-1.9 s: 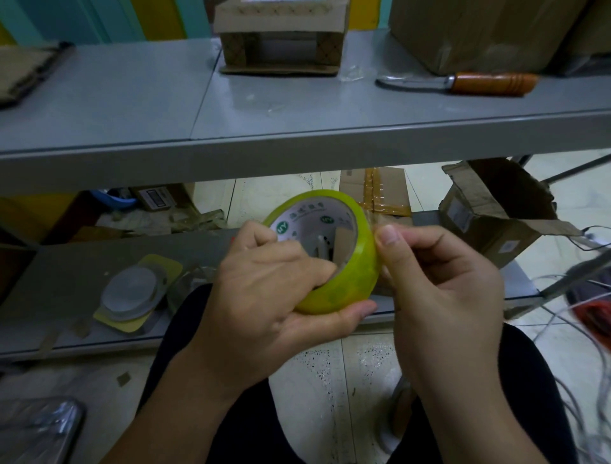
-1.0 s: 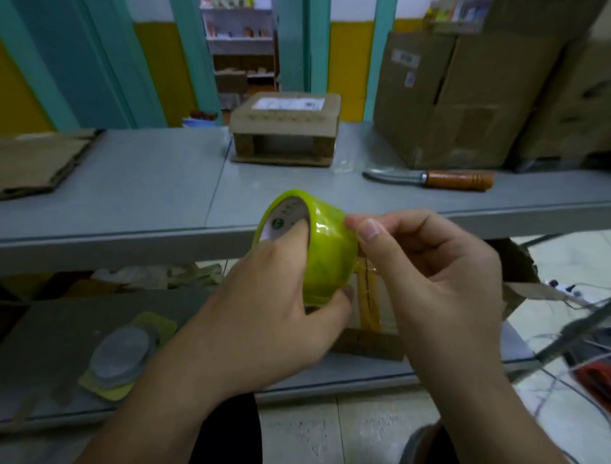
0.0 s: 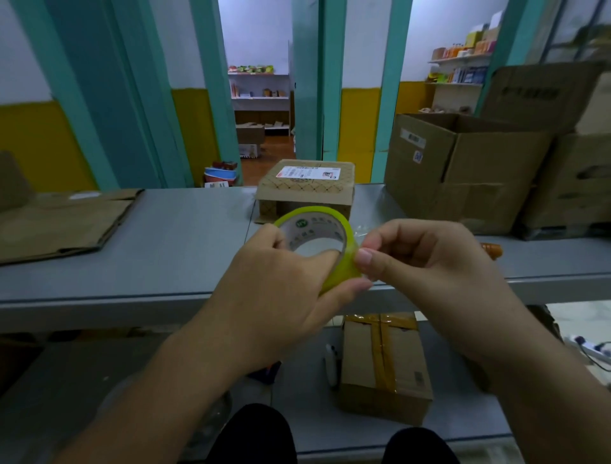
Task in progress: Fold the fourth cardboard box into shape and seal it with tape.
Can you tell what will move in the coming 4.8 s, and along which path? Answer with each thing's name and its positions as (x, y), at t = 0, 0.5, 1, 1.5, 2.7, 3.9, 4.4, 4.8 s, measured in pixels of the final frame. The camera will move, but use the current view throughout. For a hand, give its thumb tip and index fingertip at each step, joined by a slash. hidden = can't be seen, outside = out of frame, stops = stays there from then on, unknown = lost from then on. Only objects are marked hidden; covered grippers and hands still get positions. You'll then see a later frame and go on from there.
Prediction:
yellow-green packing tape roll: (316, 249) (324, 215) (314, 139) (295, 154) (294, 150) (286, 143) (294, 141) (299, 138)
left hand: (364, 272)/(327, 282) (349, 220)/(323, 251) (329, 146)/(317, 158) (310, 157)/(297, 172) (299, 150)/(309, 150) (309, 167)/(297, 156) (301, 143)/(300, 156) (292, 129)/(305, 147)
right hand: (365, 259)/(356, 259) (381, 210)/(354, 218) (365, 115)/(339, 142) (313, 145)/(315, 158) (318, 139)/(321, 151) (309, 161)/(313, 164) (317, 146)/(324, 155) (331, 135)/(342, 143)

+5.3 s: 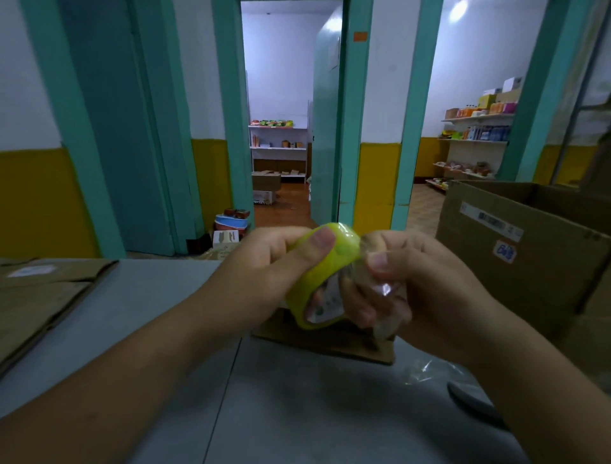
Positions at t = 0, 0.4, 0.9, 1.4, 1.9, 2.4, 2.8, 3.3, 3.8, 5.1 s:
yellow-green packing tape roll: (325, 276) (279, 265) (224, 245) (207, 254) (181, 288) (206, 278) (208, 271) (200, 266) (207, 309) (238, 366)
small patterned cardboard box with white label: (329, 320) (329, 320) (329, 320) (329, 320) (329, 320) (329, 320) (329, 320) (329, 320) (329, 320) (337, 296)
left hand: (337, 236)/(336, 272) (287, 236)/(257, 260) (220, 213)/(193, 235) (195, 243)/(182, 242) (156, 330)/(142, 314) (197, 349)/(190, 319) (187, 293)/(201, 281) (176, 264)/(161, 207) (189, 380)/(174, 325) (357, 349)/(411, 277)
right hand: (361, 264)/(378, 284) (384, 295)/(409, 311) (399, 269)/(399, 281) (414, 277)/(421, 288) (404, 290)/(407, 286) (408, 316)/(409, 272) (413, 293)/(427, 276) (421, 302)/(439, 261) (440, 318)/(442, 272) (441, 354)/(436, 314)

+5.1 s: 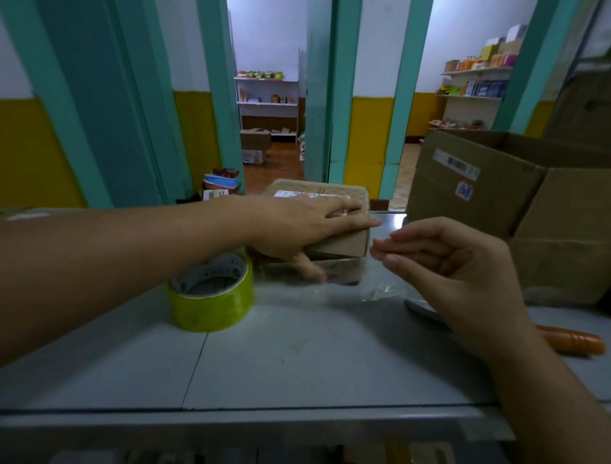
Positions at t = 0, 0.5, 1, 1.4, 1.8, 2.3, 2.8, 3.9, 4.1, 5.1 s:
small patterned cardboard box with white label: (313, 230) (309, 226) (314, 221) (317, 222) (321, 220) (324, 222) (329, 227) (330, 225) (330, 226) (322, 224)
left hand: (330, 275)/(379, 214) (332, 259)/(377, 218) (350, 255)/(376, 225) (349, 251)/(375, 221) (359, 252)/(384, 220) (361, 255)/(387, 220) (364, 265)/(391, 231) (367, 258)/(396, 207) (369, 259)/(396, 209) (300, 271)/(288, 239)
right hand: (393, 267)/(392, 236) (391, 261)/(385, 237) (379, 237)/(384, 226) (387, 230)/(389, 218) (389, 227)/(392, 218) (389, 229)/(391, 221) (383, 238)/(393, 231) (396, 231)/(383, 222) (383, 235)/(378, 223) (371, 249)/(375, 197)

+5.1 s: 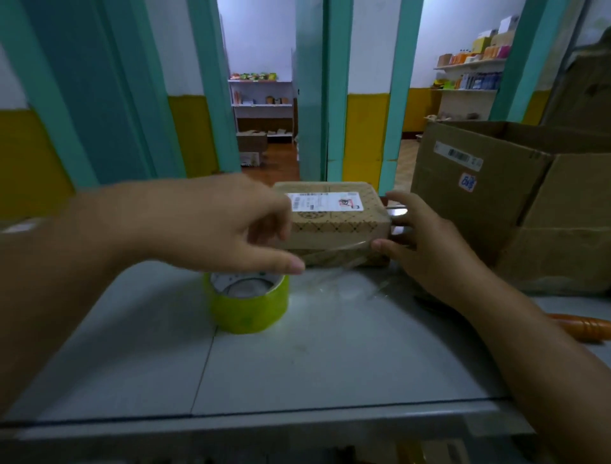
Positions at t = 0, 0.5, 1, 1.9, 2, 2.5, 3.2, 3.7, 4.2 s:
yellow-green packing tape roll: (246, 297) (245, 288) (241, 276) (194, 254) (190, 247) (203, 240) (217, 232) (235, 246) (235, 254)
small patterned cardboard box with white label: (325, 222) (318, 222) (311, 220) (311, 222) (311, 223) (311, 225) (314, 224) (323, 220) (323, 220)
left hand: (306, 270)/(291, 238) (261, 312)/(238, 302) (255, 295)/(231, 294) (235, 251)/(201, 256) (233, 245)/(209, 244) (245, 259)/(220, 235) (247, 241)/(228, 227) (256, 275)/(261, 247) (260, 276)/(258, 253)
right hand: (375, 245)/(377, 192) (359, 248)/(312, 201) (318, 258)/(302, 206) (321, 259)/(303, 215) (320, 261)/(303, 217) (323, 258)/(305, 214) (326, 257)/(307, 213) (355, 244)/(319, 210) (301, 256)/(282, 205)

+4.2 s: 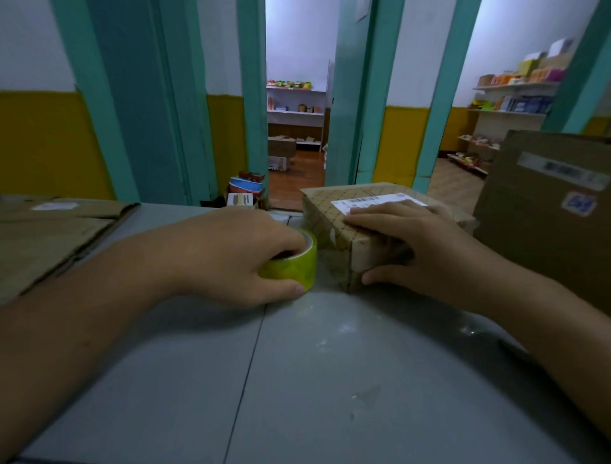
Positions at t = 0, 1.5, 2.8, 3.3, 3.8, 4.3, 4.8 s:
yellow-green packing tape roll: (281, 261) (307, 289) hidden hidden hidden (292, 286) (286, 282)
small patterned cardboard box with white label: (377, 232) (368, 234) (368, 234) (368, 234) (368, 234) (363, 236) (365, 239)
curved knife with wooden handle: (520, 354) outside hidden hidden (483, 387) stops
left hand: (311, 293)/(307, 263) (348, 325)/(354, 214) unknown
right hand: (361, 273)/(340, 209) outside/(594, 363) unknown

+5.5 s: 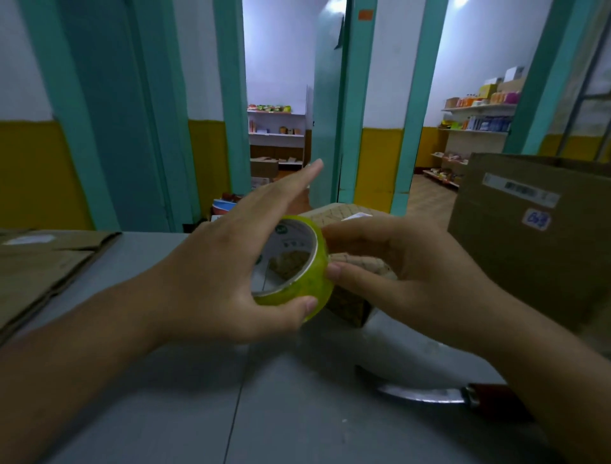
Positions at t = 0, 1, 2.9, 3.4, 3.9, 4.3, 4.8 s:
yellow-green packing tape roll: (284, 270) (292, 283) (284, 323) (299, 323) (283, 354) (279, 349) (287, 334)
small patterned cardboard box with white label: (348, 260) (348, 260) hidden hidden (331, 247) (302, 225) (321, 221)
left hand: (315, 307)/(322, 163) (316, 300)/(322, 189) unknown
right hand: (330, 269)/(307, 235) (350, 257)/(346, 239) (323, 211)/(333, 177) (303, 179)/(314, 139) (282, 209)/(279, 173) (294, 201)/(295, 170) (293, 197)/(294, 166)

